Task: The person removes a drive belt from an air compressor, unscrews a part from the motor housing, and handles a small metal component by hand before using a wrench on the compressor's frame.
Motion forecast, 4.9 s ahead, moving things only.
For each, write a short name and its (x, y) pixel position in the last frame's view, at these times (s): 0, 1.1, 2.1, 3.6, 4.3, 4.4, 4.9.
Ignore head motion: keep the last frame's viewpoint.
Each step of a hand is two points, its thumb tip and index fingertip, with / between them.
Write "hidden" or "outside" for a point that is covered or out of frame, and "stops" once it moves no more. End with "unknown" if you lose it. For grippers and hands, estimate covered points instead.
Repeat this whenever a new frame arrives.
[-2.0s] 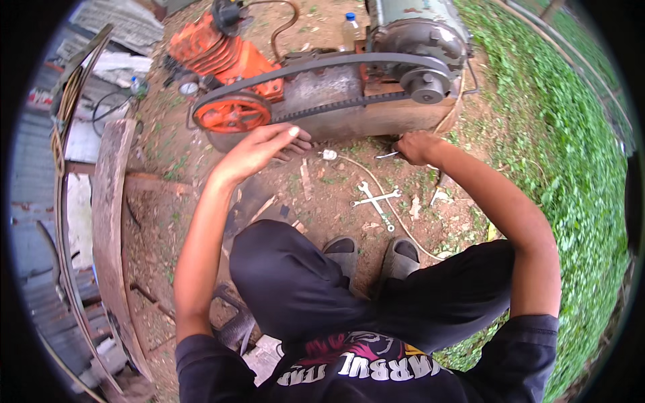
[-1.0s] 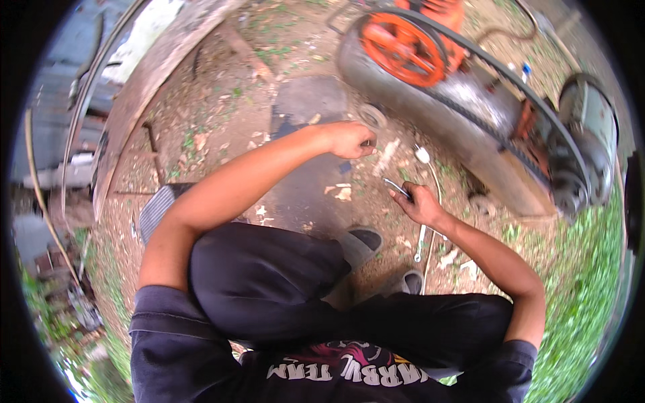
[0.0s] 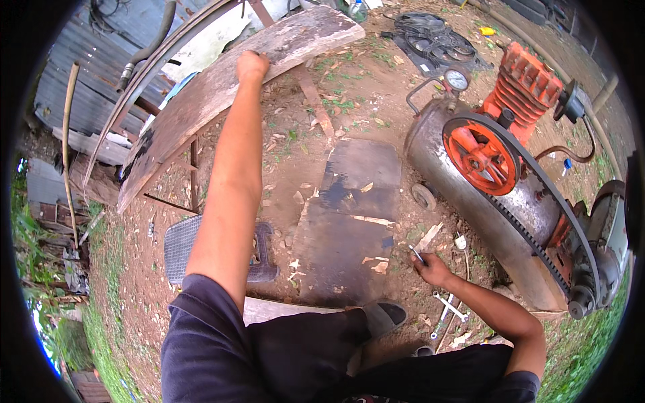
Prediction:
steel bolt: (416, 254) (476, 287) hidden hidden hidden hidden hidden
left hand: (265, 55)/(257, 57) (500, 259)/(501, 255) (538, 258)/(541, 253) (559, 239)/(564, 224) stops
right hand: (412, 259)/(417, 266) (475, 296)/(480, 289) (547, 259)/(553, 258) (553, 253)/(557, 250) (553, 251)/(556, 248) (551, 252)/(556, 249) (550, 255)/(555, 250)

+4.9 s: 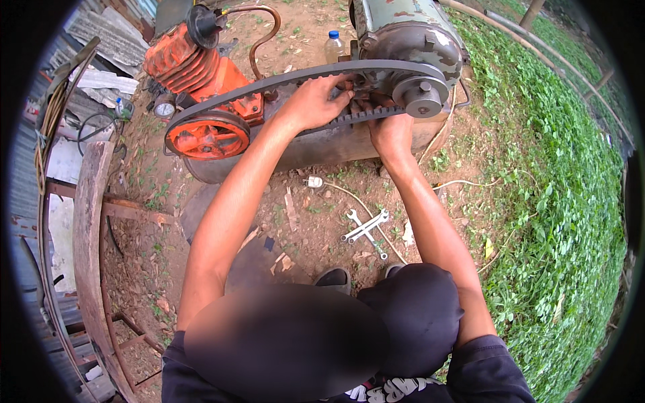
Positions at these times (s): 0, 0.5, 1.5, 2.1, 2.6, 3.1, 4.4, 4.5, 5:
left hand: (351, 95)/(352, 76) (350, 94)/(350, 76) (349, 93)/(349, 83) (355, 86)/(348, 76) (361, 81)/(355, 73) (350, 83)/(346, 77) (361, 164)/(371, 140) (355, 160)/(364, 136) (296, 152)/(303, 139)
right hand: (369, 107)/(371, 98) (369, 102)/(373, 94) (365, 105)/(379, 93) (376, 105)/(369, 97) (378, 108)/(367, 97) (382, 106)/(371, 96) (370, 109)/(364, 106) (372, 105)/(366, 102) (382, 102)/(375, 99)

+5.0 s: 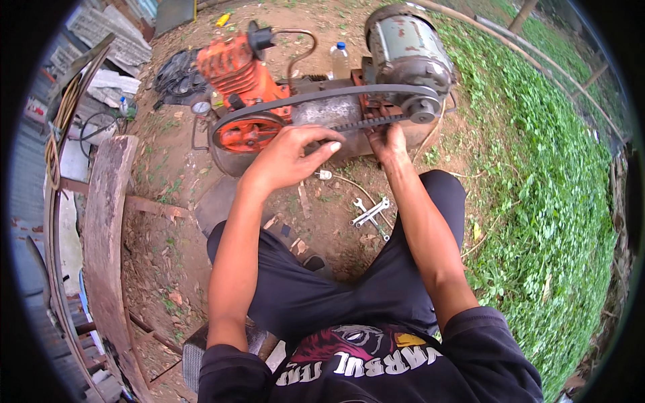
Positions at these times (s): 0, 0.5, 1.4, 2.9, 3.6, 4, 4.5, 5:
left hand: (333, 148)/(336, 139) (192, 142)/(194, 139) (110, 202)/(109, 201) (357, 93)/(356, 86) (372, 100)/(369, 92) stops

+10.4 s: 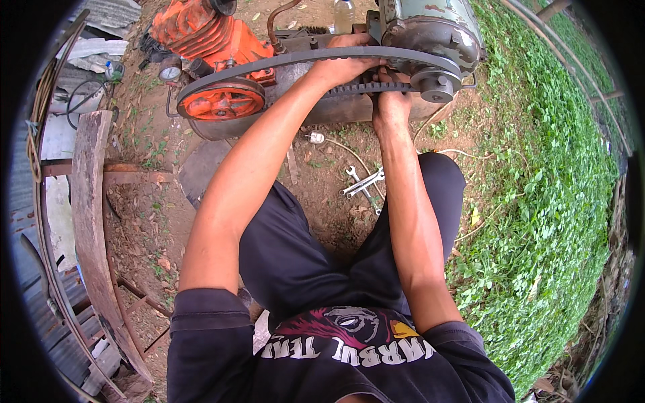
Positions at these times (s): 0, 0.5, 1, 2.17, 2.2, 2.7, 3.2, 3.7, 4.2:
small metal nut: hidden (330, 38) hidden (331, 55) (331, 56) hidden hidden hidden hidden
left hand: (381, 60)/(371, 51) (322, 27)/(332, 30) (346, 34)/(358, 33) (326, 32)/(345, 35) (326, 33)/(344, 36) (371, 52)/(367, 34) (376, 57)/(371, 47) stops

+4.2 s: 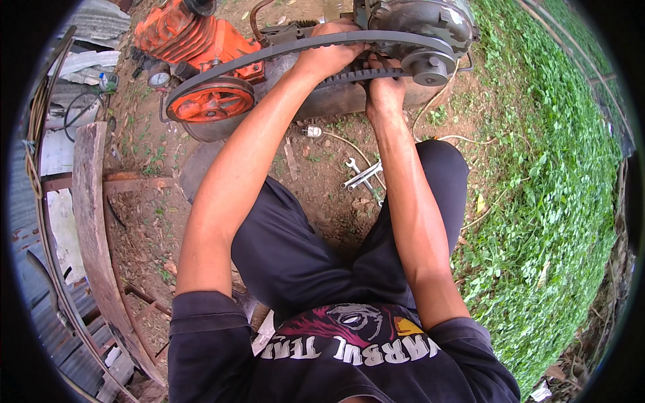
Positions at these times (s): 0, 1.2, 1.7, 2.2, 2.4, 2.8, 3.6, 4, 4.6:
left hand: (367, 46)/(364, 36) (369, 47)/(361, 31) (372, 47)/(363, 31) (370, 46)/(363, 30) (370, 46)/(362, 31) (370, 46)/(364, 36) (369, 42)/(362, 36) (366, 42)/(364, 38) (337, 38)/(337, 33)

